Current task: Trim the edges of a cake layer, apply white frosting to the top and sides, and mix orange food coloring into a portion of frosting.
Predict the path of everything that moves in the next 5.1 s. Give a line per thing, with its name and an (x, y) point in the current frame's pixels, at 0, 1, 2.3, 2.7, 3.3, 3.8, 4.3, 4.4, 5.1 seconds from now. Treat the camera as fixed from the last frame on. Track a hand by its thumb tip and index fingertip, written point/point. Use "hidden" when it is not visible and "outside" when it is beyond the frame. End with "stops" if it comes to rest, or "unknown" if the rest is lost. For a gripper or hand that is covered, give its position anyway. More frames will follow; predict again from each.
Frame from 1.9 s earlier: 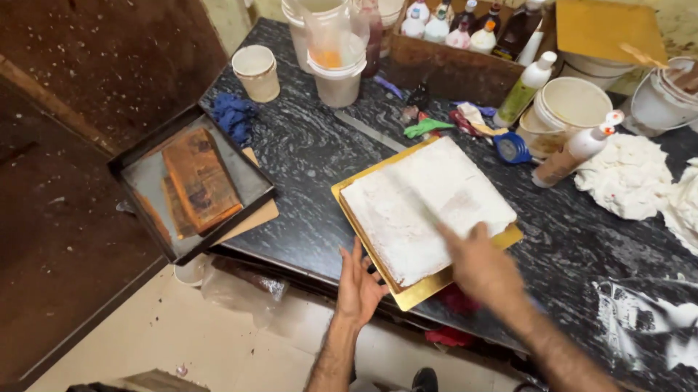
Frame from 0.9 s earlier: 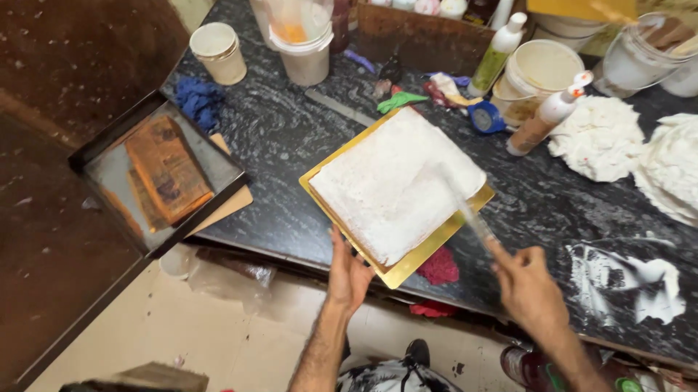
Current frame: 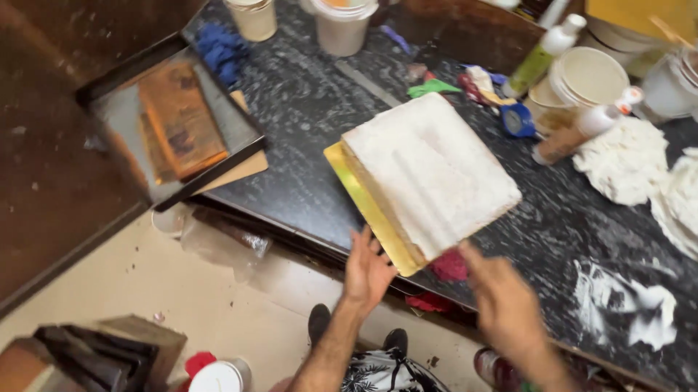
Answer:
frosted rectangular cake on gold board: (425, 180) (414, 174) (406, 162) (420, 170) (429, 176) (432, 168) (432, 175) (427, 177) (436, 171)
palette knife with blue handle: (445, 223) (483, 225) (491, 204) (611, 223) (567, 265) (532, 260) (502, 253) (559, 266) (496, 285)
left hand: (348, 232)/(371, 219) (327, 238)/(366, 225) (321, 210)/(346, 198) (341, 208)/(363, 194) (367, 208)/(377, 198) (387, 225)/(389, 208) (410, 251)/(392, 217) (409, 257)/(389, 220) (464, 261)/(457, 232)
right hand: (471, 281)/(457, 246) (566, 229)/(504, 223) (559, 194)/(510, 198) (643, 282)/(623, 253) (563, 325)/(569, 304) (510, 309)/(530, 279) (497, 318)/(513, 281) (529, 335)/(547, 303) (509, 349)/(510, 333)

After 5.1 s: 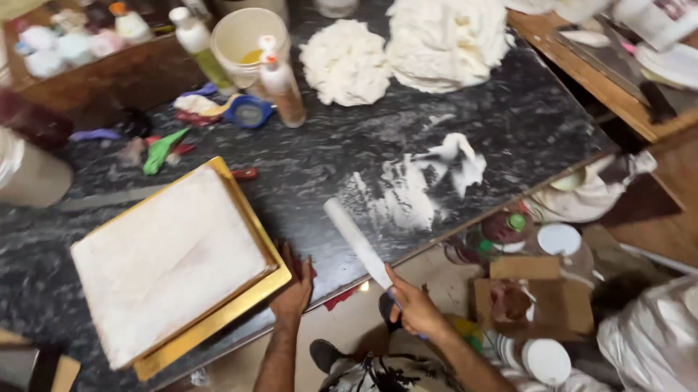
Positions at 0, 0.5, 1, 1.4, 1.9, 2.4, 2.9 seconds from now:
palette knife with blue handle: (362, 248) (391, 221) (499, 153) (386, 249) (561, 134) (442, 192) (412, 228)
left hand: (313, 267)/(291, 248) (299, 264)/(286, 249) (298, 268)/(305, 280) (301, 270)/(297, 269) (308, 267)/(277, 259) (351, 301)/(296, 260) (346, 298)/(304, 258)
right hand: (408, 287)/(403, 271) (440, 276)/(440, 260) (494, 196)/(498, 196) (442, 269)/(436, 257) (576, 182)/(568, 159) (469, 237)/(460, 209) (463, 253)/(458, 245)

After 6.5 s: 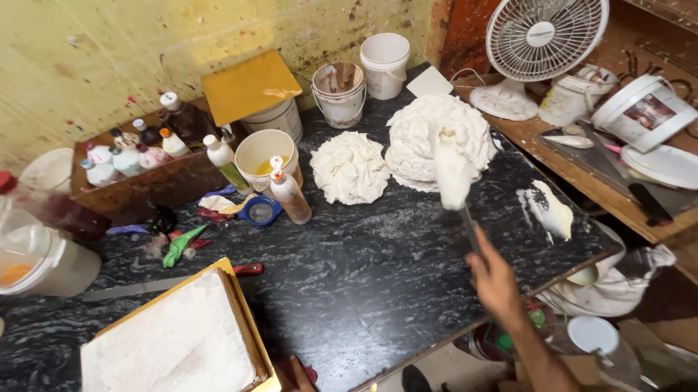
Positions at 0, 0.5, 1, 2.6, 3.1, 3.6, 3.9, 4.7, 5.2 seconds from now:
palette knife with blue handle: (465, 212) (516, 208) (478, 199) (462, 287) (479, 259) (491, 238) (550, 289) (554, 345) (580, 346)
orange food coloring squeeze bottle: (289, 195) (289, 195) (289, 195) (289, 195) (289, 195) (289, 195) (290, 190) (392, 238) (418, 218)
portion of frosting: (453, 174) (443, 275) (443, 275) (445, 270) (435, 275) stops
right hand: (473, 261)/(474, 233) (558, 266)/(539, 228) (488, 206)/(484, 189) (504, 331)/(479, 302) unknown

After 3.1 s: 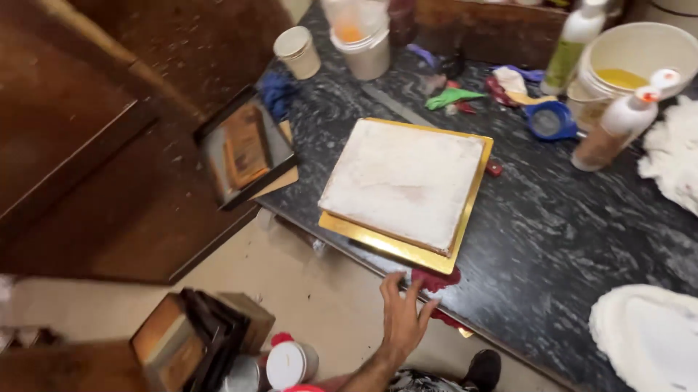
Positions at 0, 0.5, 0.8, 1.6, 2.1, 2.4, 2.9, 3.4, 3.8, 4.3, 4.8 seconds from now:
palette knife with blue handle: outside outside outside outside outside outside outside (633, 364) (674, 371) outside outside
orange food coloring squeeze bottle: (618, 127) (618, 127) (624, 119) outside outside outside (682, 238) (614, 139) (614, 153) stops
portion of frosting: (649, 338) (649, 338) (649, 338) (649, 338) (649, 338) (649, 338) (649, 338) (684, 345) stops
left hand: (433, 298)/(414, 276) (605, 219)/(583, 181) (644, 147)/(606, 110) outside outside outside (669, 276)/(681, 226) (634, 164)/(606, 127) (584, 240)/(568, 205) (451, 277)/(449, 262) (439, 272)/(438, 266)

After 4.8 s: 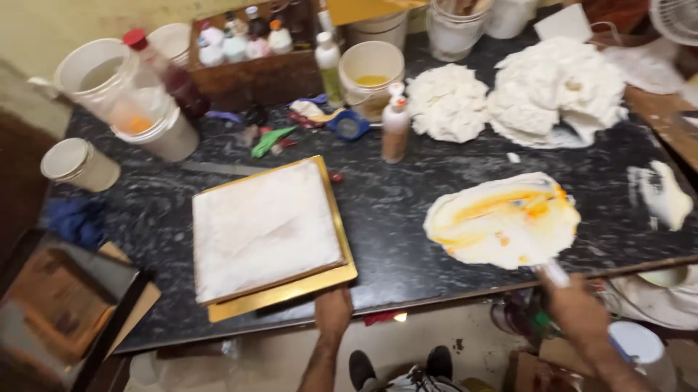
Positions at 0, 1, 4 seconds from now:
palette knife with blue handle: (548, 265) (571, 230) (557, 242)
portion of frosting: (502, 221) (496, 230) (490, 211)
left hand: (346, 288)/(342, 284) (347, 284)/(339, 269) unknown
right hand: (542, 299)/(530, 265) (559, 271)/(554, 254) (553, 295)/(543, 260)

